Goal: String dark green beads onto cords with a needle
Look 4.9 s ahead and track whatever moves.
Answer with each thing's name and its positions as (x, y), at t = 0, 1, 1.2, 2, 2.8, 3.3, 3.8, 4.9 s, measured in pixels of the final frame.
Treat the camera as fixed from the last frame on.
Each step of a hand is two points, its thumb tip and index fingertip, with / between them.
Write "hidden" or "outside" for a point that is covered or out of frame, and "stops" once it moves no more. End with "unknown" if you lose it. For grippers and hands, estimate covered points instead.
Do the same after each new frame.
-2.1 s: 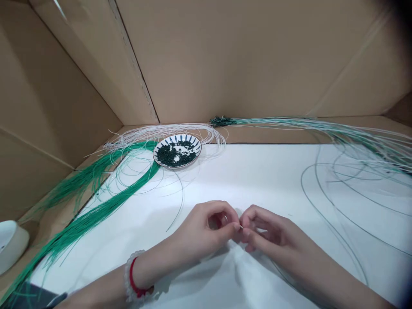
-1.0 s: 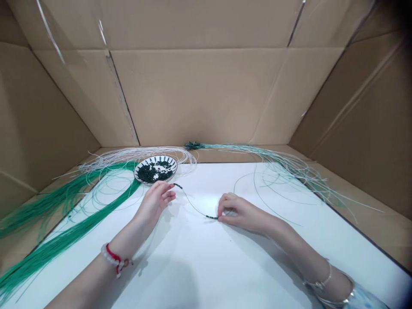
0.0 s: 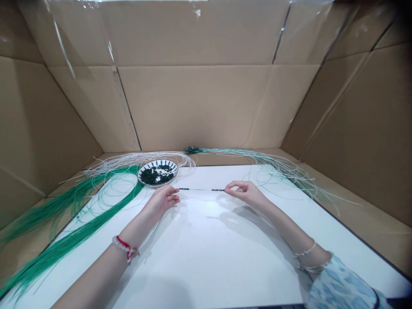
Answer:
cord strung with dark green beads: (201, 190) (198, 194) (195, 185) (193, 181) (194, 184) stops
right hand: (224, 190)/(225, 192) (215, 196)/(215, 195) (215, 185)/(216, 187) (207, 181)/(207, 181) stops

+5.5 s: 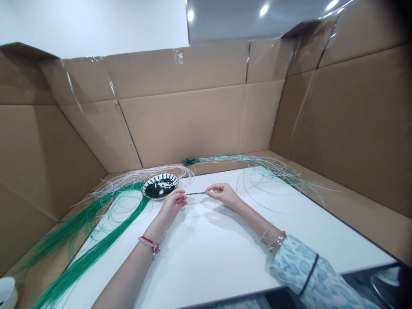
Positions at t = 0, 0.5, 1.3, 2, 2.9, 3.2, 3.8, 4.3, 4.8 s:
cord strung with dark green beads: (196, 193) (197, 192) (198, 208) (200, 209) (206, 212) stops
left hand: (184, 188)/(185, 187) (195, 198)/(193, 195) (199, 211)/(203, 206) (201, 213)/(202, 209) (205, 216)/(206, 213) (201, 217)/(202, 211) (199, 213)/(200, 212) stops
right hand: (205, 191)/(204, 188) (205, 189)/(207, 192) (208, 209)/(206, 205) (207, 210)/(204, 208) (211, 213)/(210, 211) (213, 211)/(212, 210) stops

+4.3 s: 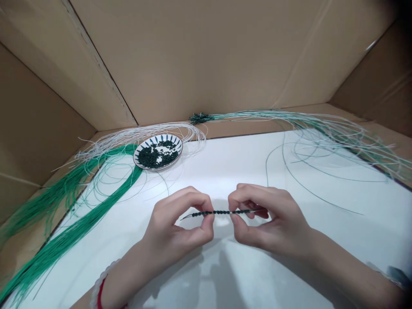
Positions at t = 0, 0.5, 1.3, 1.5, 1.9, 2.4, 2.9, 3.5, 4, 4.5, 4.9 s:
cord strung with dark green beads: (221, 212) (222, 214) (213, 190) (213, 182) (215, 177) (214, 181) (217, 195) (226, 211) (210, 207) (214, 211) (215, 210)
left hand: (205, 212)/(212, 219) (206, 216)/(212, 222) (198, 194)/(198, 194) (201, 195)/(199, 177) (189, 180)/(191, 182) (196, 182)/(196, 191) (203, 193)/(202, 199) (220, 199)/(215, 216) (215, 214)/(214, 202) (217, 210)/(215, 213) (217, 205)/(217, 205)
right hand: (237, 213)/(238, 218) (235, 210)/(239, 218) (232, 195)/(237, 197) (233, 189)/(238, 192) (237, 180)/(241, 185) (236, 184)/(238, 185) (219, 203)/(216, 188) (220, 208)/(222, 222) (212, 207)/(217, 211) (210, 209)/(210, 209) (208, 212)/(214, 212)

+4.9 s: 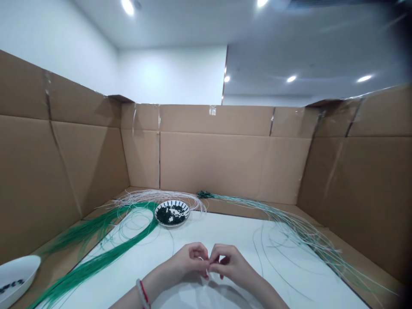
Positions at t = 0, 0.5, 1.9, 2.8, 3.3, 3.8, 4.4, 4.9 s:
cord strung with dark green beads: (209, 265) (207, 265) (206, 253) (229, 193) hidden hidden hidden hidden
thin pale unbeaded cord: (174, 241) (174, 241) (174, 241) (174, 241) (174, 241) (169, 252) (104, 271) (117, 238)
left hand: (210, 261)/(210, 262) (208, 264)/(209, 266) (197, 251)/(198, 255) (210, 184)/(208, 181) (237, 287)/(231, 286) outside (69, 286)/(74, 284) (78, 285)/(90, 285)
right hand: (204, 265)/(207, 268) (206, 270)/(204, 270) (215, 251)/(214, 250) (262, 198)/(262, 194) (202, 240)/(197, 237) (167, 266)/(167, 266) (105, 278)/(104, 275) (112, 244)/(113, 238)

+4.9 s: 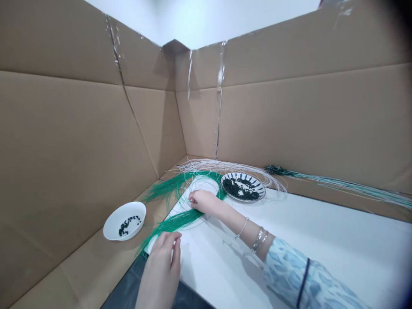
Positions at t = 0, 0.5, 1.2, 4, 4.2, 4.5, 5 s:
thin pale unbeaded cord: (190, 200) (200, 203) (247, 217) hidden hidden outside outside
left hand: (177, 237)/(184, 238) (190, 227)/(194, 214) (224, 222)/(223, 226) (215, 215)/(215, 216) (208, 221)/(207, 212) (223, 238)/(224, 218) (357, 236)/(348, 237)
right hand: (188, 205)/(187, 199) (196, 205)/(197, 203) (252, 222)/(249, 217) unknown

